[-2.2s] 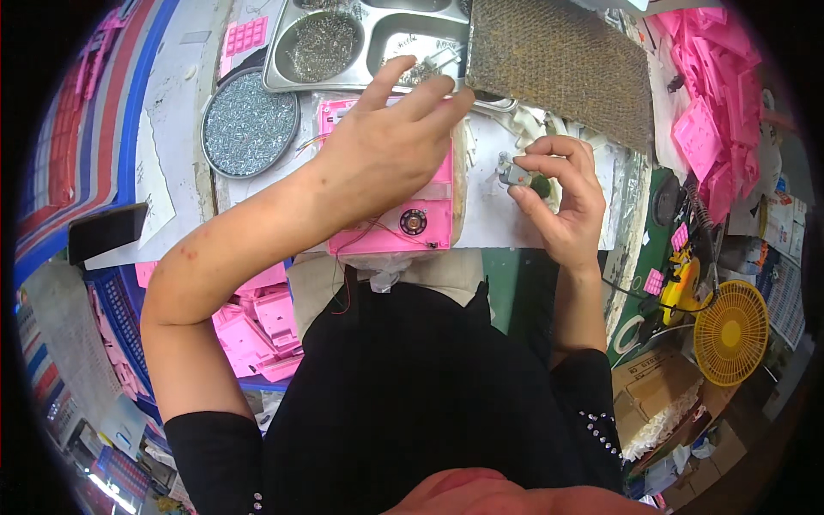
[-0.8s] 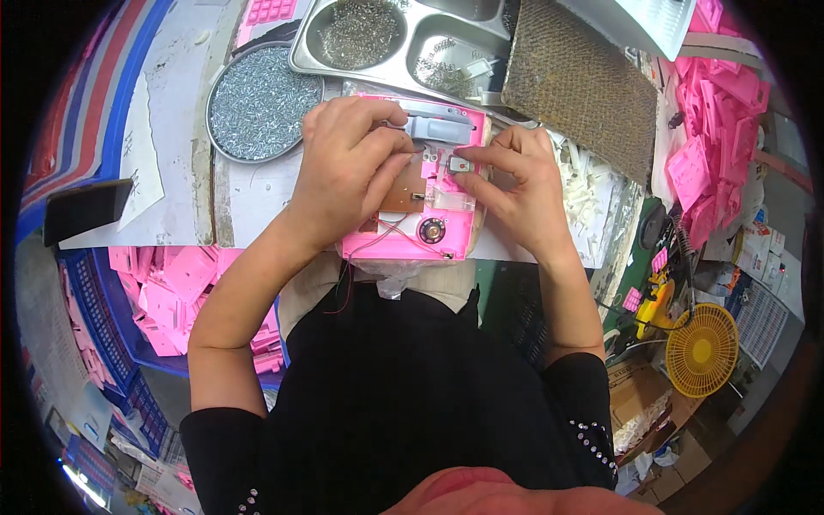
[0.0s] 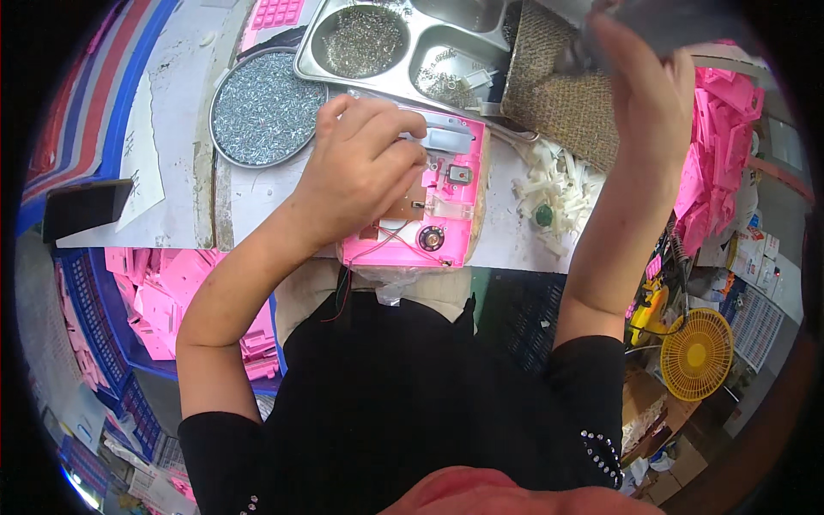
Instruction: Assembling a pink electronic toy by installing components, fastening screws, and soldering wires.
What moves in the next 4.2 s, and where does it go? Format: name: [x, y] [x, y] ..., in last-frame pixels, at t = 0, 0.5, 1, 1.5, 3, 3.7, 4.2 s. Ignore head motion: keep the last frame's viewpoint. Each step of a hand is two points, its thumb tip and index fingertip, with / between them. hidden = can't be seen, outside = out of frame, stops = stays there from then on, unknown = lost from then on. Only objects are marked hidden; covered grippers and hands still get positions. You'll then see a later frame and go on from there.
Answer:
dark gray electric screwdriver: [659, 26] [619, 141] [611, 140] [655, 167] [678, 165] [689, 154] [666, 162]
left hand: [411, 170]/[412, 161] [407, 171]/[406, 162] [407, 171]/[407, 162] [430, 173]/[426, 164] [419, 169]/[417, 160] [420, 176]/[422, 165] [414, 199]/[416, 178]
right hand: [594, 16]/outside [459, 129]/[470, 98] [464, 132]/[467, 100] [529, 144]/[532, 109] [590, 149]/[586, 109] [601, 140]/[598, 102] [541, 142]/[546, 110]

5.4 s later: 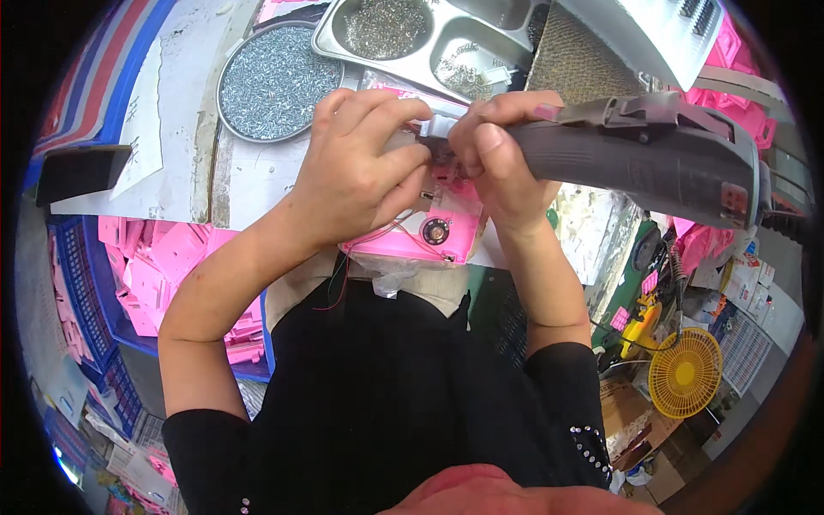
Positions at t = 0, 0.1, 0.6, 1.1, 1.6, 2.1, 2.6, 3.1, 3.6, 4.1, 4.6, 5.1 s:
dark gray electric screwdriver: [624, 152] [632, 157] [621, 156] [611, 162] [641, 176] [679, 212] [681, 205] [680, 199] [689, 199] [688, 201] [690, 202] [677, 197]
left hand: [415, 172]/[414, 158] [421, 172]/[421, 158] [401, 136]/[410, 118] [409, 147]/[415, 137] [440, 162]/[438, 154] [453, 149]/[483, 134] [450, 150]/[498, 138] [450, 152]/[466, 140] [442, 153]/[455, 138] [442, 152]/[464, 138] [440, 153]/[437, 143] [441, 149]/[475, 138]
right hand: [472, 129]/[489, 105] [485, 130]/[501, 105] [466, 130]/[491, 103] [457, 127]/[488, 100] [505, 130]/[529, 106] [565, 166]/[593, 136] [572, 156]/[593, 131] [579, 157]/[595, 126] [590, 159]/[610, 124] stops

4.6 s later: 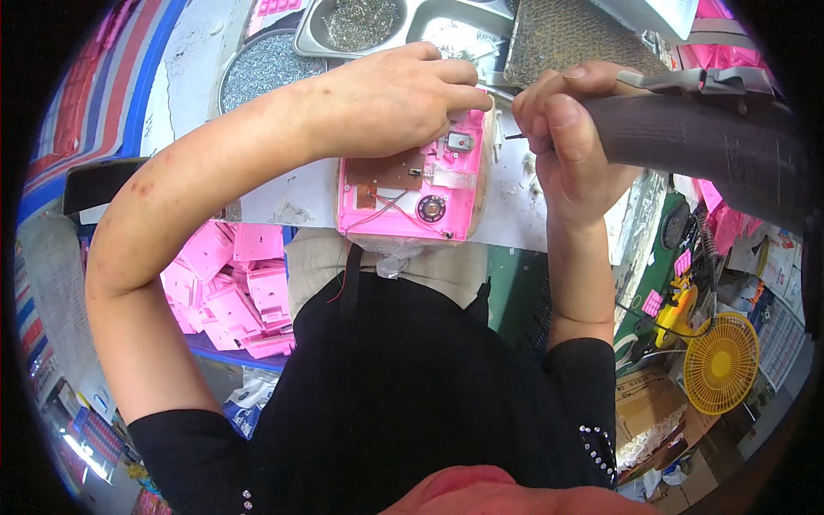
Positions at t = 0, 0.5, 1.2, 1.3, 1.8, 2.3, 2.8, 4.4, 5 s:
dark gray electric screwdriver: [689, 135] [674, 133] [682, 125] [681, 124] [673, 114] [683, 112] [690, 121] [654, 20] hidden
left hand: [428, 131]/[426, 121] [429, 126]/[461, 111] [435, 132]/[438, 117] [427, 132]/[426, 119] [417, 132]/[411, 124] [426, 137]/[426, 129] [385, 158]/[419, 122] unknown
right hand: [559, 105]/[571, 66] [562, 107]/[577, 69] [563, 105]/[581, 67] [565, 101]/[583, 68] [524, 107]/[597, 72] [543, 91]/[596, 75] [581, 101]/[601, 63] unknown

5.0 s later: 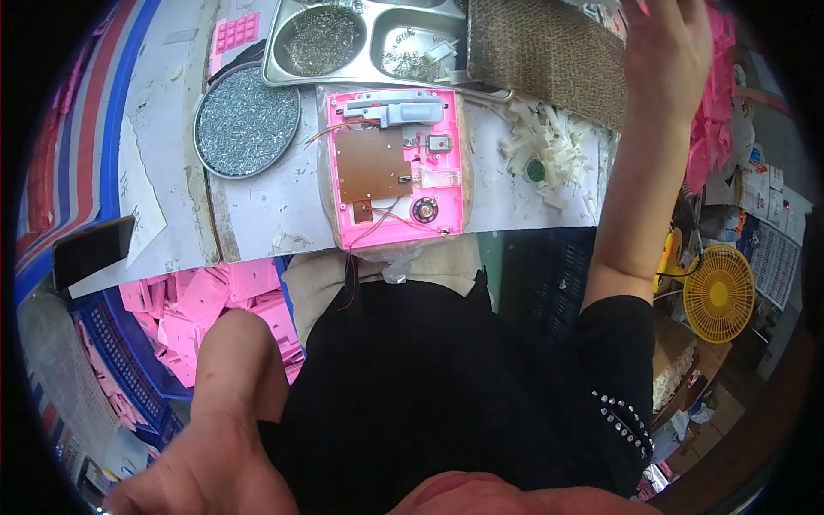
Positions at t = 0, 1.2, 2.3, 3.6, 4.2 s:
dark gray electric screwdriver: hidden hidden [630, 22] outside outside
bunch of thin colored wires: [333, 127] [333, 127] [333, 127] [366, 153] [361, 144]
left hand: outside [243, 105]/[231, 114] [264, 141]/[259, 143] [354, 163]/[347, 157] [350, 156]/[340, 155]

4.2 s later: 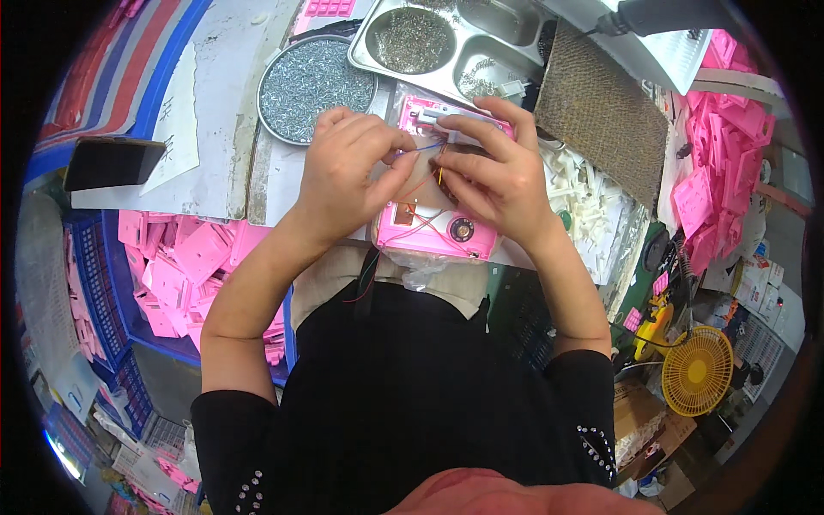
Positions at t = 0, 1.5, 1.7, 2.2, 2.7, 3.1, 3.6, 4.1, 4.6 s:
black soldering iron: hidden hidden hidden hidden hidden hidden [672, 288] [678, 296] [594, 278]
bunch of thin colored wires: [429, 151] [429, 156] [424, 159] [457, 157] [494, 164] [482, 156] [479, 170] stops
left hand: [410, 158]/[402, 154] [422, 160]/[420, 149] [424, 159]/[419, 150] [408, 152]/[420, 138] [487, 166]/[491, 160] [479, 158]/[477, 156] [474, 175]/[476, 169] stops
right hand: [454, 171]/[449, 161] [463, 158]/[461, 147] [448, 155]/[452, 146] [474, 172]/[475, 162] [501, 173]/[510, 163] [493, 170]/[502, 166] [659, 288]/[662, 277] [690, 288]/[683, 291] [574, 268]/[594, 258]

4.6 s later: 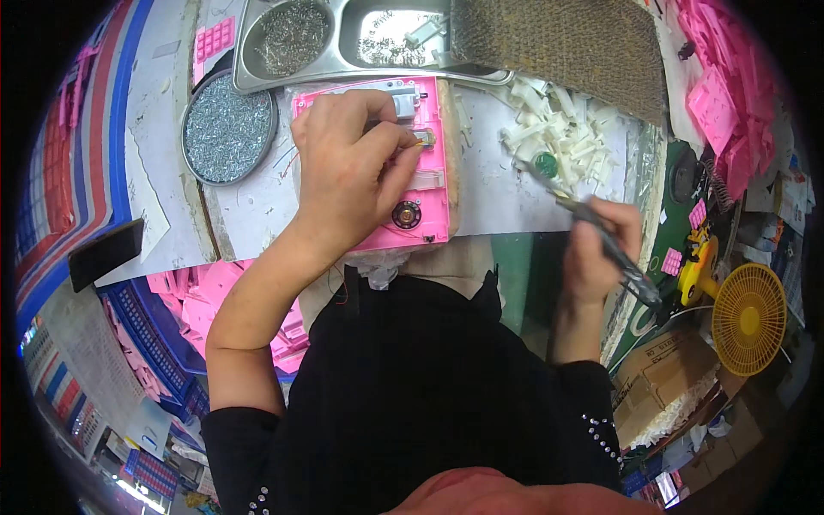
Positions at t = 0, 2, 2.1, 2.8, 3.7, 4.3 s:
black soldering iron: [599, 232] [541, 205] [540, 204] [523, 205] [527, 202] [572, 194]
left hand: [410, 152]/[402, 143] [406, 148]/[407, 137] [408, 147]/[406, 140] [407, 146]/[410, 140] [403, 147]/[404, 143] [360, 170]/[333, 114]
right hand: [571, 222]/[595, 205] [495, 203]/[530, 180] [493, 202]/[528, 181] [483, 206]/[512, 183] [491, 200]/[518, 179] [541, 185]/[569, 170]

